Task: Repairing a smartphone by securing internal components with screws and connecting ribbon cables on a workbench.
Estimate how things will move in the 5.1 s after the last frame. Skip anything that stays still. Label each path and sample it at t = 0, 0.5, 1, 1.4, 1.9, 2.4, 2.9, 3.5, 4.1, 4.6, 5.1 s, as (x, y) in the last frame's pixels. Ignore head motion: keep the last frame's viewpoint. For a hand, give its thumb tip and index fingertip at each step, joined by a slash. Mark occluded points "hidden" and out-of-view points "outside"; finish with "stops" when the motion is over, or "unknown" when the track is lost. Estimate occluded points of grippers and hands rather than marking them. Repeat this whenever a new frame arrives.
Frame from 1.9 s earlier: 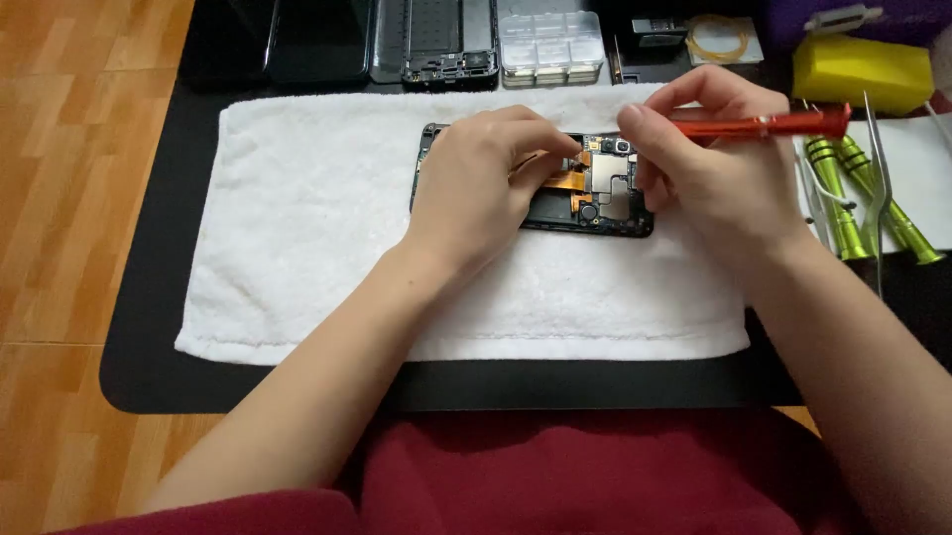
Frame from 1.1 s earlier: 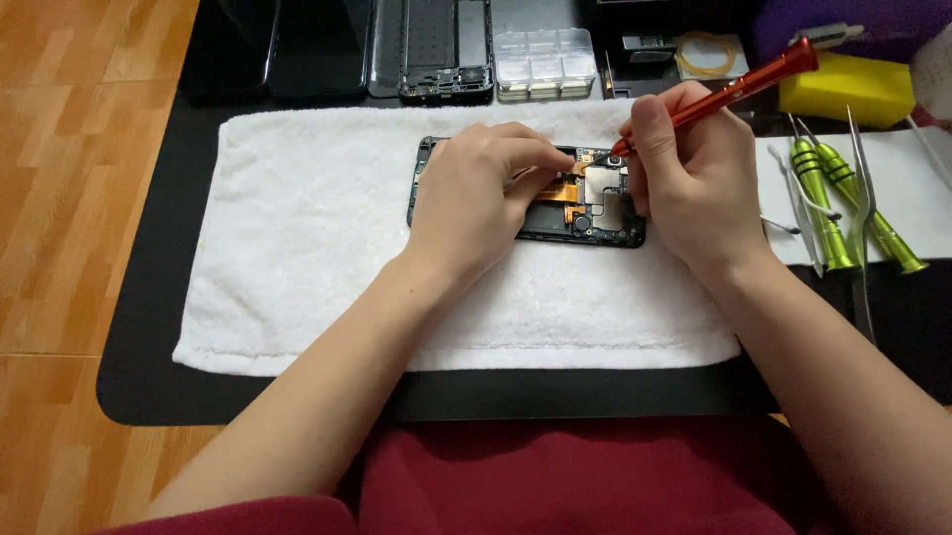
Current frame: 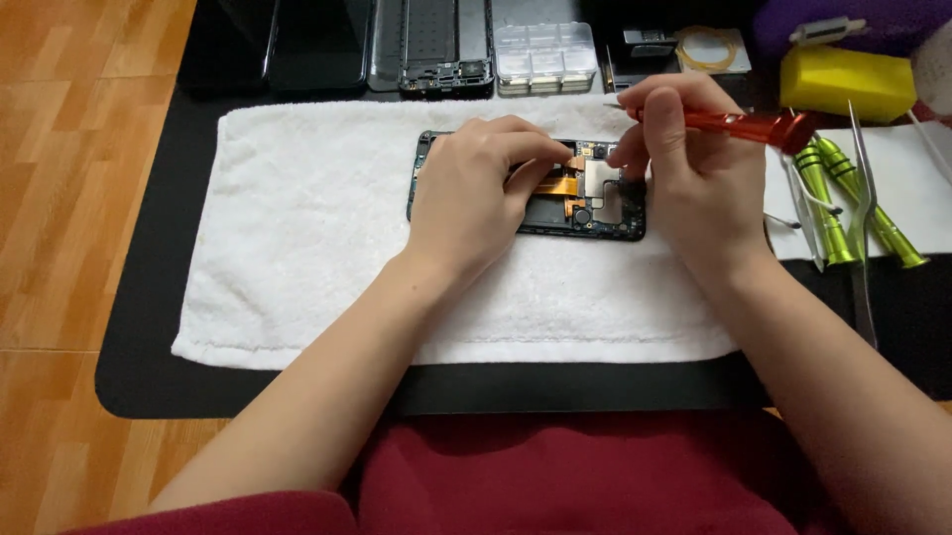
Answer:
red precision screwdriver: (711, 122) (697, 136) (689, 108) (646, 100) (657, 157) (649, 164) (645, 167) (644, 169) (631, 178) (641, 176) (640, 190)
right hand: (658, 92)/(625, 108) (646, 97)/(619, 106) (676, 158)/(669, 42) (634, 113)/(649, 80) (618, 127)/(634, 120) (609, 135)/(628, 128) (603, 137)/(622, 130) (605, 137)/(625, 130) (603, 150)/(614, 145) (602, 148)/(618, 146) (601, 162)/(618, 162)

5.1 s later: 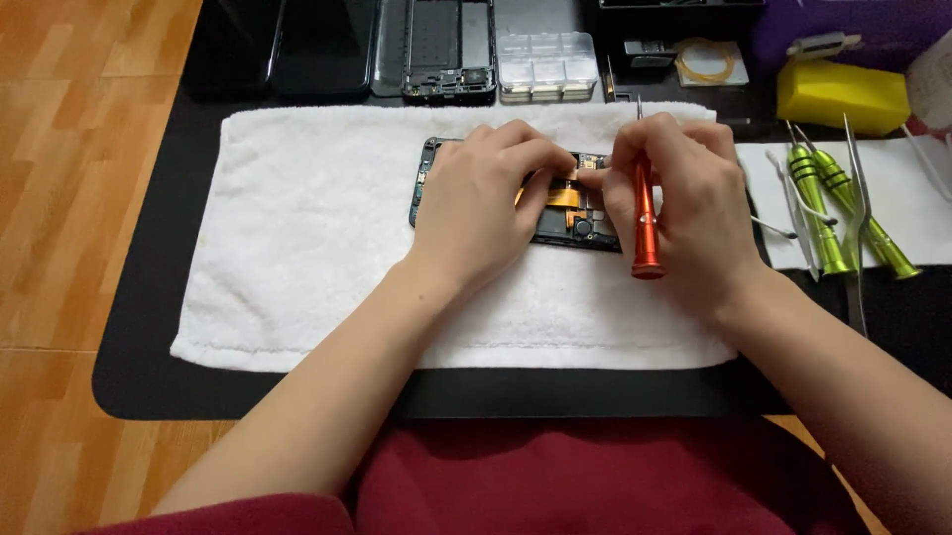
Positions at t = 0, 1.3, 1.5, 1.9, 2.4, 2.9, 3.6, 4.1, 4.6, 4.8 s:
red precision screwdriver: (644, 196) (661, 186) (656, 190) (633, 196) (624, 205) (650, 186) (647, 189) (641, 186) stops
right hand: (606, 167)/(623, 168) (631, 160)/(637, 162) (620, 160)/(627, 162) (590, 172)/(615, 182) (598, 183)/(601, 185) (605, 162)/(621, 166) (604, 163)/(617, 167) (603, 165)/(614, 171) (613, 171)/(612, 172) (613, 173)/(612, 173)

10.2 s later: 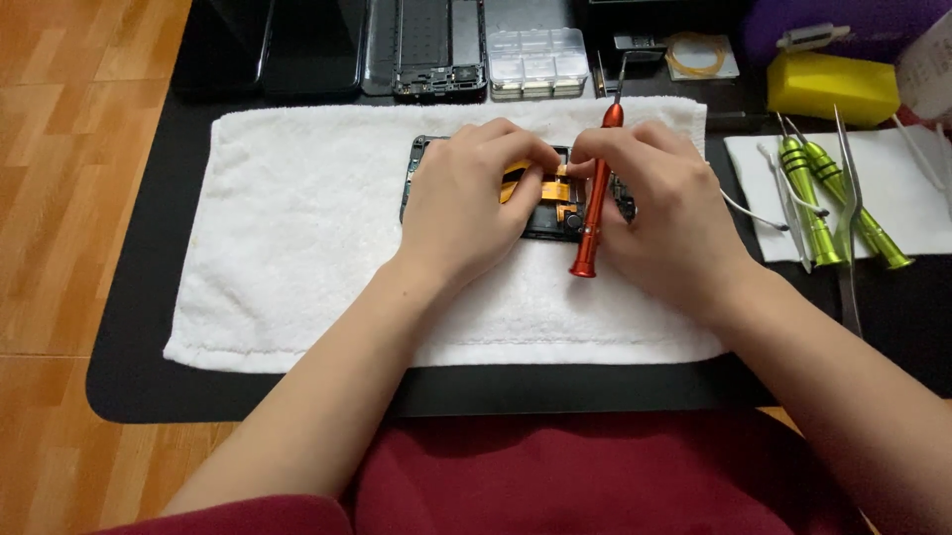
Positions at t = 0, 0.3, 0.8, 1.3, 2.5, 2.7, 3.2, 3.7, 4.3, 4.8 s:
right hand: (615, 194)/(576, 162) (610, 191)/(572, 162) (598, 168)/(608, 152) (598, 173)/(609, 165) (592, 175)/(591, 165) (593, 174)/(591, 164) (595, 172)/(593, 167) (594, 170)/(591, 166) (598, 167)/(602, 161) (601, 169)/(601, 160)

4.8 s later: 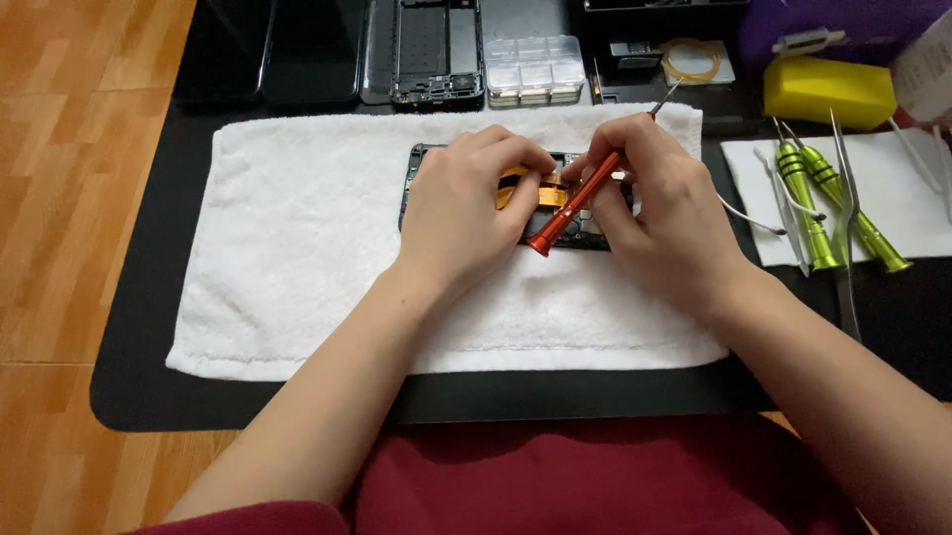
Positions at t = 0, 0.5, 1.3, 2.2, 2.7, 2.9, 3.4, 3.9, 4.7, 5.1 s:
red precision screwdriver: (597, 178) (593, 184) (587, 188) (597, 187) (631, 194) (625, 197) (608, 194) (605, 195) (659, 174) (637, 183)
left hand: (533, 174)/(550, 177) (532, 174)/(549, 176) (535, 176)/(550, 178) (543, 173)/(548, 177) (545, 173)/(551, 178) (544, 177)/(554, 183) (540, 177)/(551, 181) (540, 176)/(550, 183) (542, 161)/(548, 156) (547, 169)/(549, 163)
right hand: (594, 175)/(595, 167) (583, 180)/(593, 173) (576, 187)/(590, 175) (574, 176)/(594, 172) (617, 200)/(622, 177) (616, 197)/(614, 176) (592, 195)/(593, 181) (601, 194)/(596, 180) (644, 170)/(655, 155) (625, 183)/(633, 163)

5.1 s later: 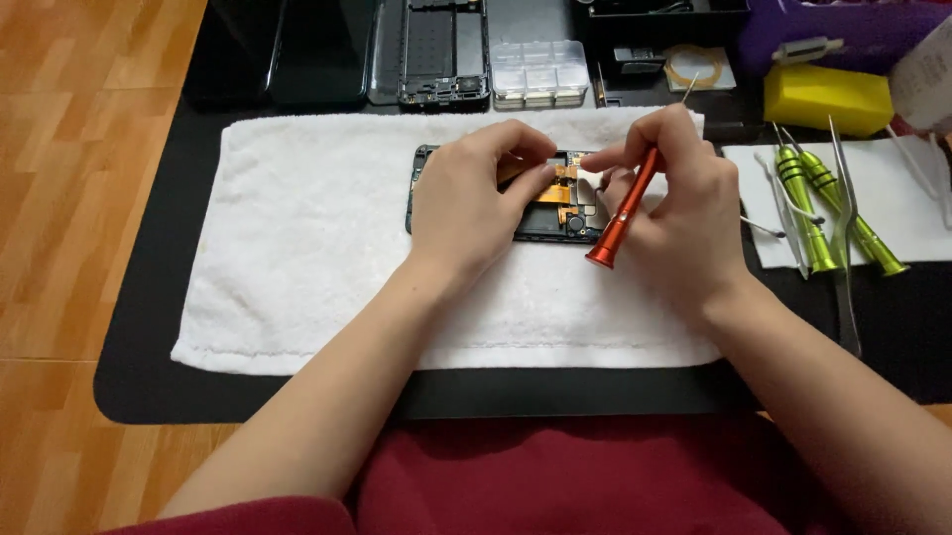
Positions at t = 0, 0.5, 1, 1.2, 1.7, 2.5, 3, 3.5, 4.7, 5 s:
red precision screwdriver: (640, 183) (604, 188) (621, 186) (623, 183) (609, 189) (603, 191) (586, 184) (596, 188) stops
left hand: (551, 168)/(553, 162) (545, 171)/(549, 164) (545, 164)/(553, 159) (550, 163)/(555, 162) (547, 169)/(549, 164) (540, 169)/(550, 162) (540, 171)/(549, 166) (534, 167)/(545, 162) (426, 191)/(418, 109) (431, 195)/(432, 121)
right hand: (628, 183)/(637, 162) (594, 197)/(599, 175) (612, 178)/(621, 161) (617, 177)/(621, 164) (605, 194)/(606, 174) (597, 188)/(600, 175) (602, 193)/(584, 170) (597, 192)/(588, 173) (606, 192)/(598, 165) (606, 195)/(600, 168)

